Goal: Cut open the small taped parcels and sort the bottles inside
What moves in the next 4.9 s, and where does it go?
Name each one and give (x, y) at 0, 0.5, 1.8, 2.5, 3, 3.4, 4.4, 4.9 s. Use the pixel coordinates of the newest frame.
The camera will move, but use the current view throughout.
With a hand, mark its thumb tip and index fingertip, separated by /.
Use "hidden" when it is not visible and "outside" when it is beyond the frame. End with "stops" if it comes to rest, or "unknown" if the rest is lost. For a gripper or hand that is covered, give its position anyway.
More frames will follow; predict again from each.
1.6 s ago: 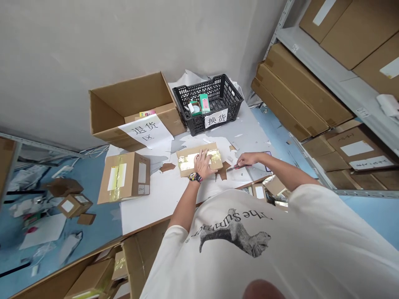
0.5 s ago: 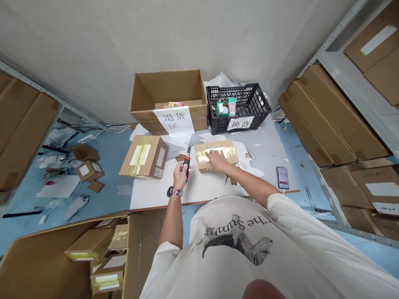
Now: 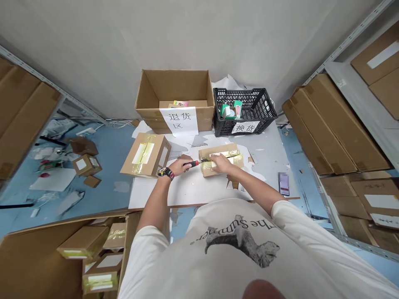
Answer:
red and black utility knife: (193, 164) (187, 179) (190, 165) (181, 175) (177, 182) (177, 182) (220, 169) (246, 161)
left hand: (193, 166)/(194, 166) (189, 178)/(191, 176) (189, 170)/(191, 161) (181, 181)/(179, 176) (210, 158)/(204, 147) (205, 151)/(203, 147) unknown
right hand: (212, 170)/(208, 163) (212, 167)/(210, 164) (214, 156)/(209, 152) (218, 158)/(217, 159) (237, 149)/(242, 142) (236, 150)/(237, 148) (240, 169)/(240, 162) (239, 159)/(238, 157)

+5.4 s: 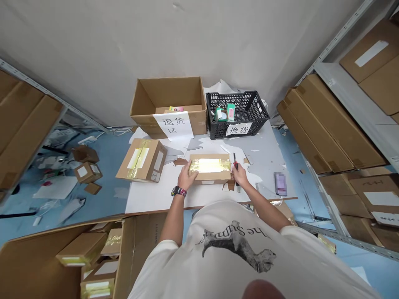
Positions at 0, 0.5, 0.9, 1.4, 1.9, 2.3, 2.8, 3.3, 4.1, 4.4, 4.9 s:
red and black utility knife: (236, 168) (202, 165) (196, 168) (230, 166) (238, 168) (238, 169) (238, 167) (237, 162) (235, 164) (239, 166) (244, 161)
left hand: (197, 171)/(191, 160) (197, 173)/(189, 162) (197, 174)/(191, 163) (197, 173)/(191, 162) (196, 173)/(192, 162) (202, 172)/(205, 160) (219, 164)/(221, 155) (219, 162)/(220, 154) (220, 158)/(221, 152) (220, 162)/(221, 154) (219, 163)/(220, 155)
right hand: (231, 165)/(232, 166) (204, 172)/(203, 168) (203, 176)/(202, 170) (237, 168)/(235, 168) (244, 170)/(240, 169) (240, 172)/(239, 171) (237, 172)/(235, 168) (235, 171)/(232, 163) (235, 169)/(234, 162) (238, 172)/(236, 164) (244, 166)/(244, 160)

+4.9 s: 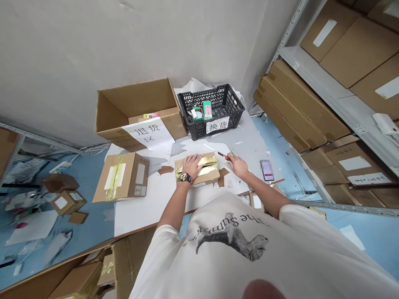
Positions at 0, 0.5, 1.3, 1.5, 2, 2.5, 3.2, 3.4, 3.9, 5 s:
small cardboard parcel with yellow tape: (197, 169) (197, 171) (197, 172) (197, 170) (198, 168) (199, 167) (207, 170) (208, 171) (208, 172) (207, 168)
red and black utility knife: (226, 157) (222, 156) (229, 164) (229, 165) (234, 173) (194, 171) (176, 192) (174, 188) (179, 182) (176, 185)
left hand: (204, 164)/(204, 156) (215, 176)/(212, 167) (213, 183)/(214, 168) (212, 182)/(215, 169) (215, 179)/(213, 163) (199, 173)/(195, 164) (180, 188)/(179, 186) (177, 189)/(178, 185) (182, 182)/(181, 185) (178, 188)/(180, 179)
right hand: (230, 162)/(228, 155) (221, 159)/(220, 156) (225, 166)/(228, 167) (225, 171)/(230, 171) (227, 176)/(232, 177) (201, 176)/(195, 173) (198, 188)/(196, 175) (199, 187)/(195, 177) (198, 187)/(196, 179) (196, 169)/(192, 161)

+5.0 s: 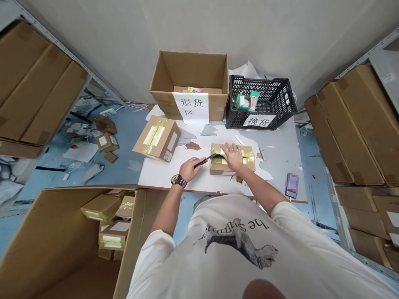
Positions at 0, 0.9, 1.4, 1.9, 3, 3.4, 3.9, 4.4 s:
small cardboard parcel with yellow tape: (232, 159) (232, 156) (234, 160) (232, 167) (233, 157) (233, 157) (233, 156) (231, 138)
red and black utility knife: (201, 163) (191, 159) (187, 164) stops
green and white product box: hidden (231, 158) (231, 158) (231, 158) (230, 158) (231, 158) (269, 138) (263, 165)
left hand: (201, 166)/(205, 159) (191, 164)/(190, 157) (218, 154)/(221, 151) (221, 171)/(224, 158) (223, 173)/(219, 146) (221, 174)/(216, 148) (217, 170)/(213, 168) (217, 147)/(218, 139)
right hand: (222, 155)/(221, 146) (238, 144)/(235, 140) (232, 171)/(231, 167) (228, 173)/(228, 170) (220, 164)/(217, 155) (223, 165)/(220, 157) (249, 150)/(264, 138) (249, 165)/(260, 155)

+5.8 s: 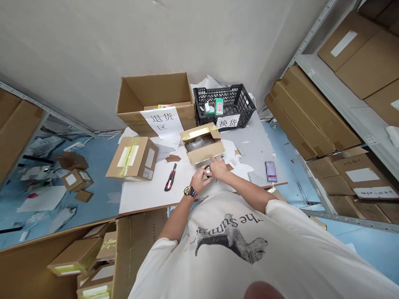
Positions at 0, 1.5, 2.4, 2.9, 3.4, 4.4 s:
pale green bottle: hidden (207, 152) (208, 154) (216, 153) (215, 152) (214, 161)
left hand: (211, 178)/(208, 175) (207, 171)/(196, 155) (202, 167)/(200, 156) (206, 164)/(217, 161) (217, 166)/(209, 155) (212, 178)/(204, 172)
right hand: (209, 173)/(211, 169) (219, 140)/(219, 128) (210, 144)/(207, 136) (218, 145)/(215, 137) (227, 143)/(231, 127) (217, 160)/(220, 148)

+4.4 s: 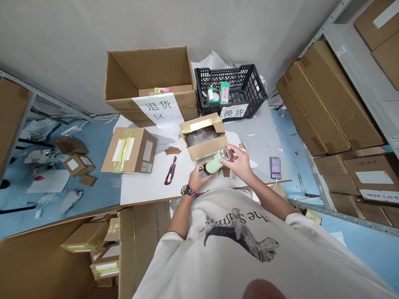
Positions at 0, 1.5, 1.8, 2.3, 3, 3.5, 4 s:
small cardboard parcel with yellow tape: (203, 137) (203, 137) (203, 137) (203, 137) (203, 137) (203, 137) (207, 146)
green and white product box: (204, 171) (212, 171) (214, 167) (245, 117) (236, 90) (235, 94) (235, 94)
pale green bottle: (216, 162) (211, 171) (212, 168) hidden hidden hidden hidden
left hand: (213, 176)/(204, 169) (210, 177)/(209, 166) (215, 176)/(211, 166) (246, 120)/(245, 105) (239, 97)/(235, 82) (186, 143)/(177, 139) (188, 151)/(190, 155)
right hand: (220, 160)/(223, 147) (217, 179)/(214, 159) (213, 176)/(217, 157) (249, 121)/(247, 104) (237, 96)/(235, 86) (226, 133)/(227, 123) (224, 137)/(225, 140)

